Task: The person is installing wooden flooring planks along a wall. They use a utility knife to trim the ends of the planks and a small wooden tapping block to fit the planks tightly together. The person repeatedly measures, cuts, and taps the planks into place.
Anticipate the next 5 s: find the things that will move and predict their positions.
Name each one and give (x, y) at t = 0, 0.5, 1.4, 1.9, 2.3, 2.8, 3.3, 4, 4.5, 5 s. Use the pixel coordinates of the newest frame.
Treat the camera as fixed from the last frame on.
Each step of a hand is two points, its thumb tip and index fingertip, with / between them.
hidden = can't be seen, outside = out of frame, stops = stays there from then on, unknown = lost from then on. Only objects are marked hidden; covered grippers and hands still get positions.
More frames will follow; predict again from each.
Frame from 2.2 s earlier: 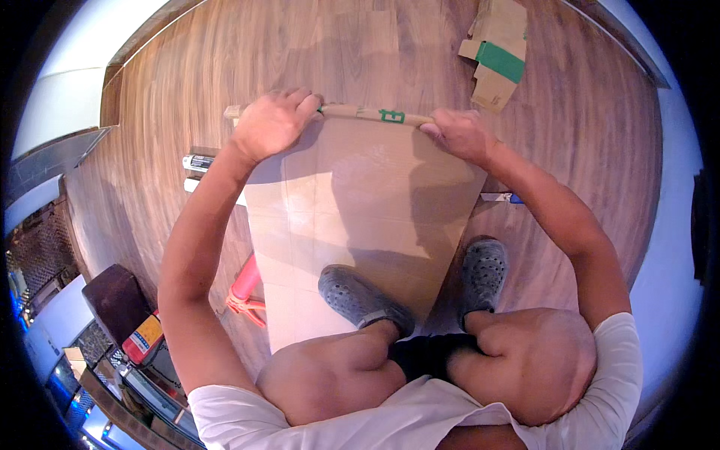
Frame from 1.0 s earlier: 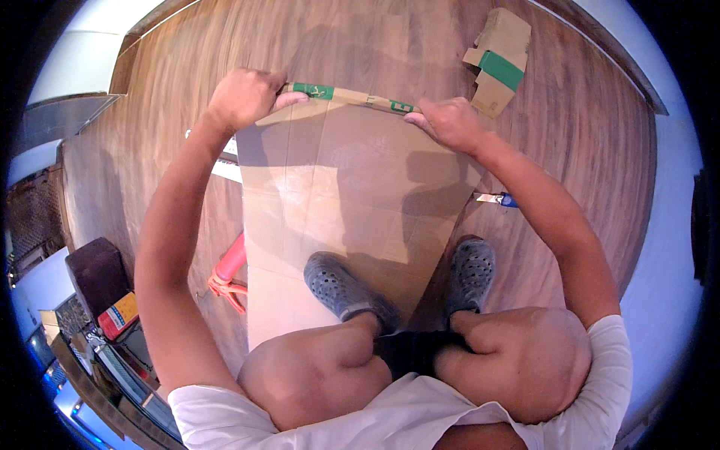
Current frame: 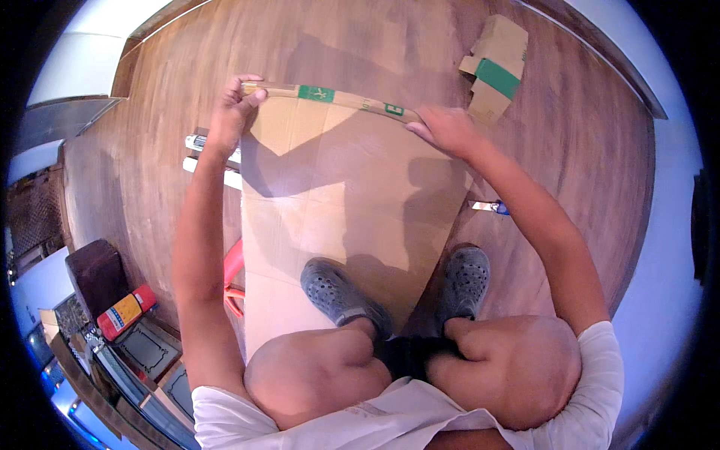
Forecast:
folded cardboard strip with green print: (360, 102) (358, 98) (367, 101) (368, 99) (332, 85) (312, 83) (362, 97) (366, 100) (352, 95) (331, 80)
blue utility knife: (492, 207) (492, 207) (493, 207) (462, 162) (305, 102) (286, 96) (267, 95) (440, 129) (519, 165) (541, 196)
large flat cardboard sheet: (343, 214) (342, 216) (344, 216) (341, 209) (342, 206) (342, 207) (342, 219) (344, 212) (358, 203) (358, 203)
left hand: (265, 86)/(263, 78) (261, 82)/(262, 73) (266, 82)/(261, 79) (258, 82)/(265, 73) (243, 78)/(265, 76) (247, 74)/(260, 76) (259, 78)/(261, 81) (242, 87)/(244, 86) (215, 96)/(220, 95) (196, 78)/(206, 84)
right hand: (409, 127)/(422, 116) (414, 124)/(426, 118) (508, 221)/(511, 203) (464, 175)/(461, 150) (327, 114)/(335, 100) (307, 106)/(320, 96) (289, 109)/(291, 99) (453, 142)/(456, 141) (522, 183)/(526, 180) (545, 194)/(556, 183)

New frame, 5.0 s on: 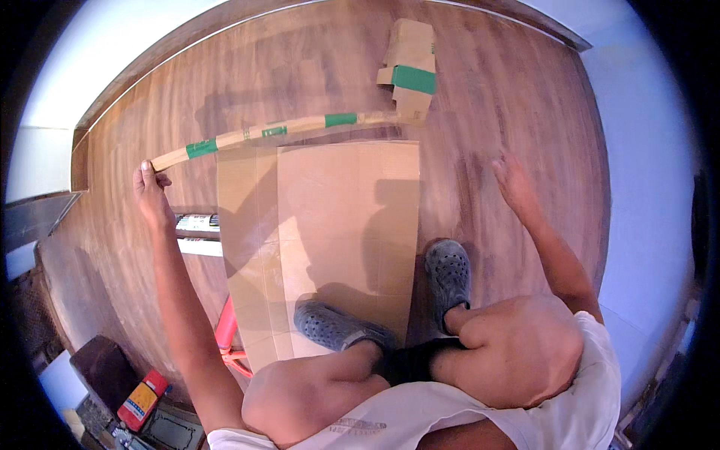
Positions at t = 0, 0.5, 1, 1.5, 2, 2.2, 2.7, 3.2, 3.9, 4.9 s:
folded cardboard strip with green print: (264, 132) (345, 113) (426, 108) (470, 106) (506, 90) (512, 96) (503, 87) (499, 86) (500, 90) (506, 90)
blue utility knife: (492, 168) (521, 188) stops
left hand: (145, 163)/(156, 166) (212, 113)/(220, 122) (345, 127)/(352, 110) (418, 116)/(409, 110) (466, 85)/(459, 85) (471, 81)/(468, 80) (463, 74)/(467, 71) (459, 69)/(462, 65) (453, 80)/(461, 75) (479, 81)/(483, 77)
right hand: (494, 165)/(502, 151) (487, 122)/(482, 108) (500, 93)/(495, 93) (505, 95)/(496, 96) (487, 86)/(481, 89) (493, 91)/(491, 93) (497, 85)/(493, 78) (497, 88)/(491, 76) (497, 99)/(489, 82) (525, 102)/(520, 90)

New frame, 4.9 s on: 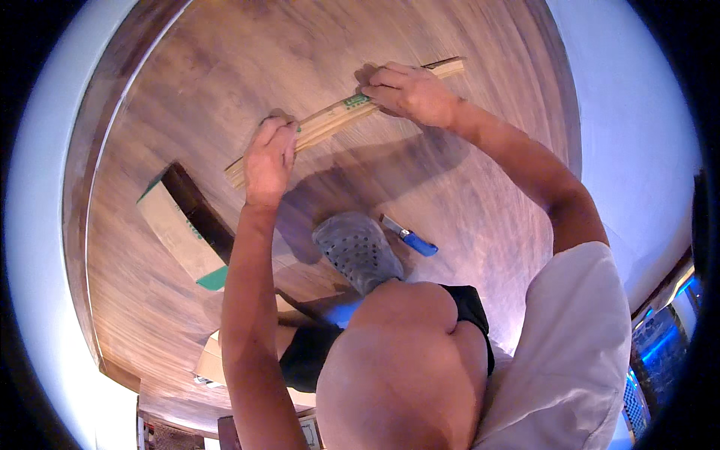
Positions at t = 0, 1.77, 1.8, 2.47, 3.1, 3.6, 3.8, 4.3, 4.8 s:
folded cardboard strip with green print: (341, 114) (356, 104) (356, 104) (353, 106) (345, 112) (333, 117) (321, 127) (335, 124) (334, 126)
small cardboard offcut: hidden hidden hidden hidden (438, 69) (498, 71) (504, 80) stops
left hand: (293, 137)/(294, 125) (337, 125)/(340, 117) (337, 127)/(341, 118) (345, 110)/(337, 105) (351, 110)/(340, 105) (354, 110)/(344, 106) (352, 113)/(343, 110) (347, 133)/(344, 121) (313, 158)/(307, 149)
right hand: (385, 105)/(366, 94) (413, 94)/(400, 82) (414, 97)/(402, 84) (394, 100)/(386, 90) (439, 68)/(427, 57) (492, 70)/(490, 61) (422, 95)/(412, 78) (392, 109)/(376, 99) (392, 108)/(377, 101)

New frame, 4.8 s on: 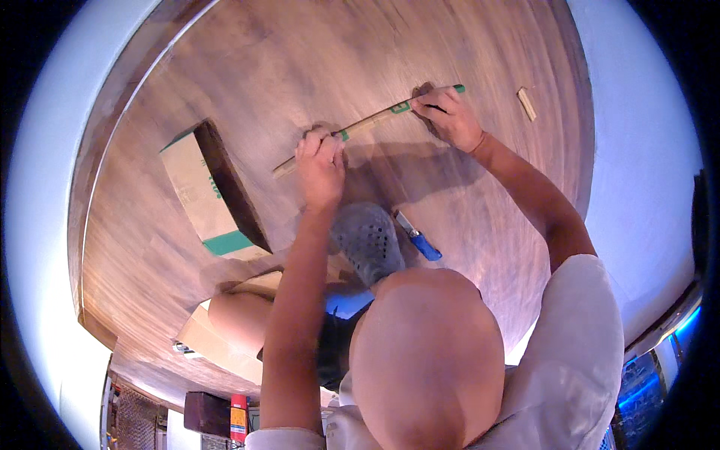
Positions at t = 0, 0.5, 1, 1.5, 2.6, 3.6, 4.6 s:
folded cardboard strip with green print: (369, 120) (373, 122) (378, 51) outside outside outside outside
left hand: (343, 146)/(340, 137) (335, 150)/(333, 142) (345, 76)/(342, 62) outside outside outside outside
right hand: (424, 115)/(413, 106) (414, 117)/(407, 108) (422, 47)/(418, 38) outside outside outside outside

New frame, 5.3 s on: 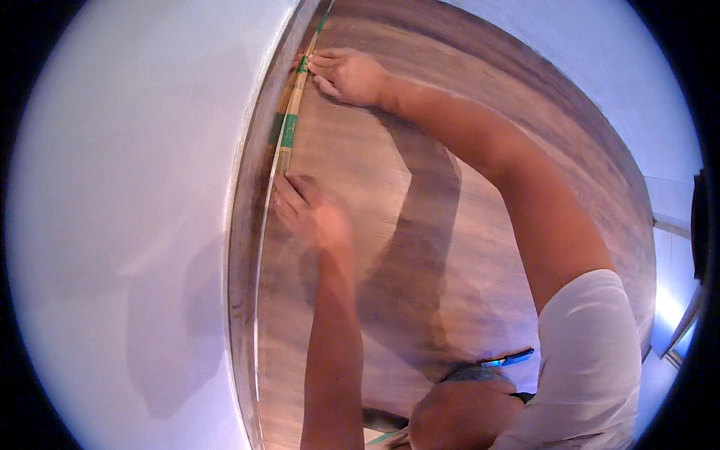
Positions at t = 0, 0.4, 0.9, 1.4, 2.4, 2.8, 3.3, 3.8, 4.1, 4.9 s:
folded cardboard strip with green print: (297, 92) (297, 86) (294, 89) (293, 92) (346, 275) (370, 314) (406, 358) (399, 372) (394, 375) (382, 396)
left hand: (314, 189)/(288, 173) (312, 188)/(289, 170) (293, 185)/(279, 169) (286, 181)/(278, 172) (365, 353)/(350, 338) (398, 375)/(395, 366) (427, 388)/(423, 387) (407, 396)/(401, 389) (405, 395)/(403, 392) (364, 401)/(360, 395)
right hand: (316, 79)/(309, 64) (311, 80)/(306, 65) (313, 86)/(302, 70) (311, 85)/(297, 69) (354, 77)/(350, 64) (401, 246)/(389, 233) (393, 345)/(389, 340) (387, 359)/(383, 356) (382, 369)/(386, 359) (371, 394)/(376, 381)

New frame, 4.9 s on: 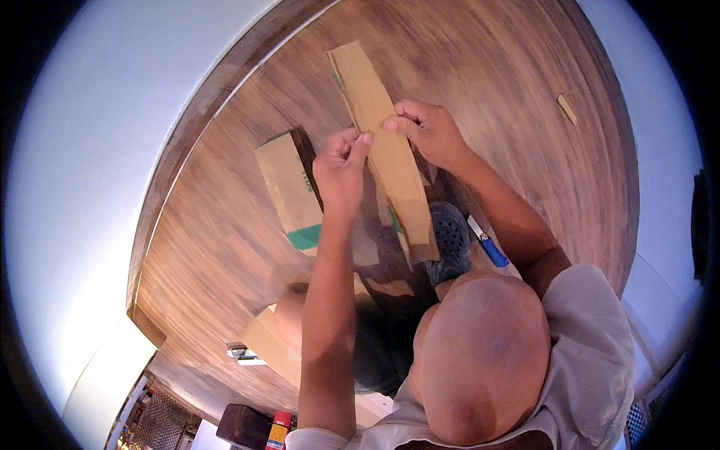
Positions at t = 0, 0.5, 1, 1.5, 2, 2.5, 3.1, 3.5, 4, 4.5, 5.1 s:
folded cardboard strip with green print: (386, 146) (403, 138) (422, 147) (431, 146) (424, 131) (443, 146) (350, 129) (338, 129) (354, 139) (350, 140) (351, 155)
blue utility knife: (488, 244) (488, 244) (487, 244) (429, 156) (408, 139) (451, 165) (510, 163) (507, 164) (445, 151) (443, 141) (446, 141)
left hand: (366, 136)/(361, 134) (347, 117)/(344, 120) (340, 135)/(346, 138) (361, 135)/(362, 140) (366, 129)/(371, 131) (373, 149)/(373, 147) (227, 176)/(238, 176) (234, 167)/(237, 168) (260, 175)/(254, 157) (240, 173)/(242, 166) (230, 193)/(234, 178)
right hand: (388, 123)/(395, 123) (406, 130)/(406, 123) (491, 266)/(499, 246) (444, 175)/(449, 158) (431, 162)/(437, 146) (468, 187)/(476, 172) (524, 187)/(527, 173) (511, 182)/(516, 166) (463, 167)/(459, 144) (458, 154)/(452, 133) (464, 159)/(460, 139)

